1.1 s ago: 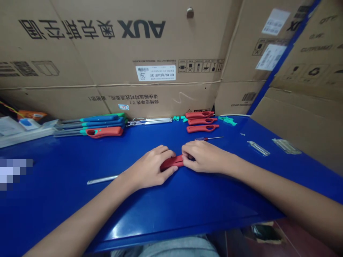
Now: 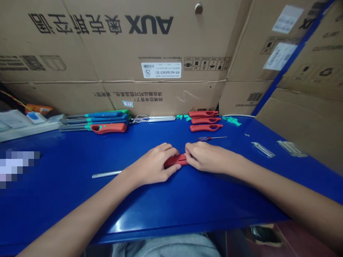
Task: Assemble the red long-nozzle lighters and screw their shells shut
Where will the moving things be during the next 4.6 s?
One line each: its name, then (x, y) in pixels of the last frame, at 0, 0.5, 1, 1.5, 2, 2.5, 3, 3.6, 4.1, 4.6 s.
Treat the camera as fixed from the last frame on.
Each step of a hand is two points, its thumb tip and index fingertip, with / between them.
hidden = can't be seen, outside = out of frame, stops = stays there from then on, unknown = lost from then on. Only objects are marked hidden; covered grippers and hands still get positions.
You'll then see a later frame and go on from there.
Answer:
screwdriver with purple and red handle: (209, 138) (209, 138) (200, 137) (194, 131) (193, 131) (192, 135) stops
right hand: (188, 156)/(191, 159) (188, 145)/(199, 153) (203, 141)/(204, 141) (192, 134)/(193, 130) (192, 134)/(192, 130) (187, 143)/(186, 135) (188, 143)/(187, 139) (185, 149)/(187, 146) (184, 150)/(186, 149) (183, 151)/(185, 149)

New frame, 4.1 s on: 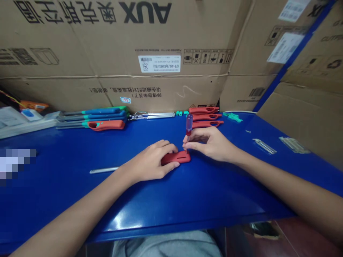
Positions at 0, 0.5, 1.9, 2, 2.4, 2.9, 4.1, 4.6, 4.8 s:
red long-nozzle lighter: (170, 158) (170, 158) (155, 172) (153, 172) (172, 159) stops
screwdriver with purple and red handle: (188, 133) (189, 132) (185, 141) (185, 143) (187, 142) (185, 134) (190, 132) (186, 134) (190, 134)
left hand: (178, 163)/(177, 157) (177, 164)/(175, 158) (189, 165)/(184, 145) (185, 176)/(175, 153) (185, 168)/(173, 160) (185, 165)/(177, 159) stops
right hand: (183, 147)/(185, 145) (183, 148)/(185, 146) (181, 152)/(184, 152) (180, 152)/(184, 152) (181, 149)/(185, 149) (183, 149)/(185, 148) (184, 149)/(186, 144) (184, 149)/(185, 151) (187, 149)/(187, 150)

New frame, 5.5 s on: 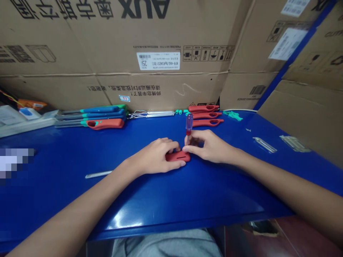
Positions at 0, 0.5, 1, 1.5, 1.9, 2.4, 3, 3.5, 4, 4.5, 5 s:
red long-nozzle lighter: (171, 157) (171, 157) (171, 157) (173, 162) (178, 160) (173, 156) stops
left hand: (185, 163)/(176, 158) (184, 164)/(176, 158) (185, 163)/(176, 157) (188, 141)/(184, 137) (192, 145)/(191, 149) (186, 162)/(177, 156) stops
right hand: (184, 148)/(187, 149) (184, 150)/(187, 153) (185, 151)/(185, 153) (182, 152)/(186, 152) (193, 131)/(181, 121) (185, 133)/(190, 135) (187, 137)/(195, 135) (192, 133)/(183, 130) (196, 138)/(190, 140) (189, 138)/(179, 133) (187, 136)/(187, 139)

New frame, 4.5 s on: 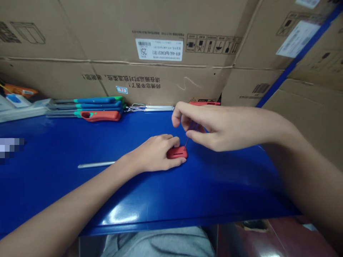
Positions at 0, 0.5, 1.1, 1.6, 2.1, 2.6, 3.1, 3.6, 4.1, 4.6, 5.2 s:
right hand: (189, 134)/(178, 128) (187, 131)/(186, 135) (180, 131)/(181, 129) (186, 138)/(176, 128) (181, 133)/(182, 134) (186, 127)/(186, 130) (186, 131)/(189, 132) (191, 136)/(189, 136) (191, 139)/(179, 132) (190, 137)/(177, 128) (193, 139)/(179, 134)

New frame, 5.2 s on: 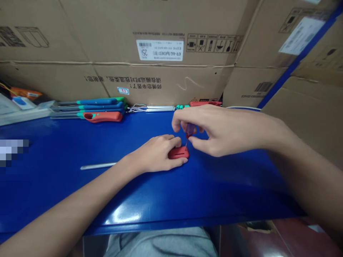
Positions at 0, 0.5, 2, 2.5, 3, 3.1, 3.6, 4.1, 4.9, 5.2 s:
screwdriver with purple and red handle: (189, 133) (191, 130) (189, 133) (190, 130) (188, 131) (192, 131) (188, 140) (196, 131) (187, 131) (189, 130)
right hand: (194, 139)/(180, 134) (190, 137)/(181, 130) (193, 139)/(180, 131) (189, 136)/(177, 128) (192, 137)/(178, 129) (189, 137)/(178, 128) (191, 150)/(175, 143) (189, 136)/(186, 136) (190, 138)/(182, 135) (190, 137)/(180, 132)

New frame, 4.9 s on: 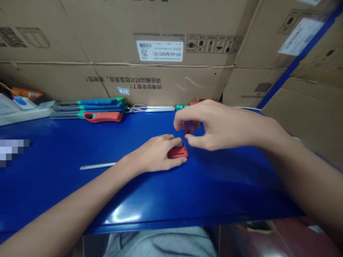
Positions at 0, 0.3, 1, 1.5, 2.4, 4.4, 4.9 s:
red long-nozzle lighter: (171, 153) (172, 153) (172, 154) (172, 153) (166, 155) (97, 127) (98, 128)
screwdriver with purple and red handle: (186, 131) (189, 130) (185, 131) (189, 127) (199, 112) (200, 134) (201, 138)
left hand: (185, 159)/(181, 150) (185, 159)/(181, 150) (185, 160)/(179, 151) (185, 159)/(179, 151) (172, 171)/(171, 149) (101, 120)/(105, 121) (91, 118)/(101, 117)
right hand: (189, 138)/(181, 135) (190, 137)/(179, 132) (191, 137)/(179, 132) (184, 134)/(193, 132) (193, 114)/(193, 115) (198, 130)/(200, 136) (201, 133)/(203, 138)

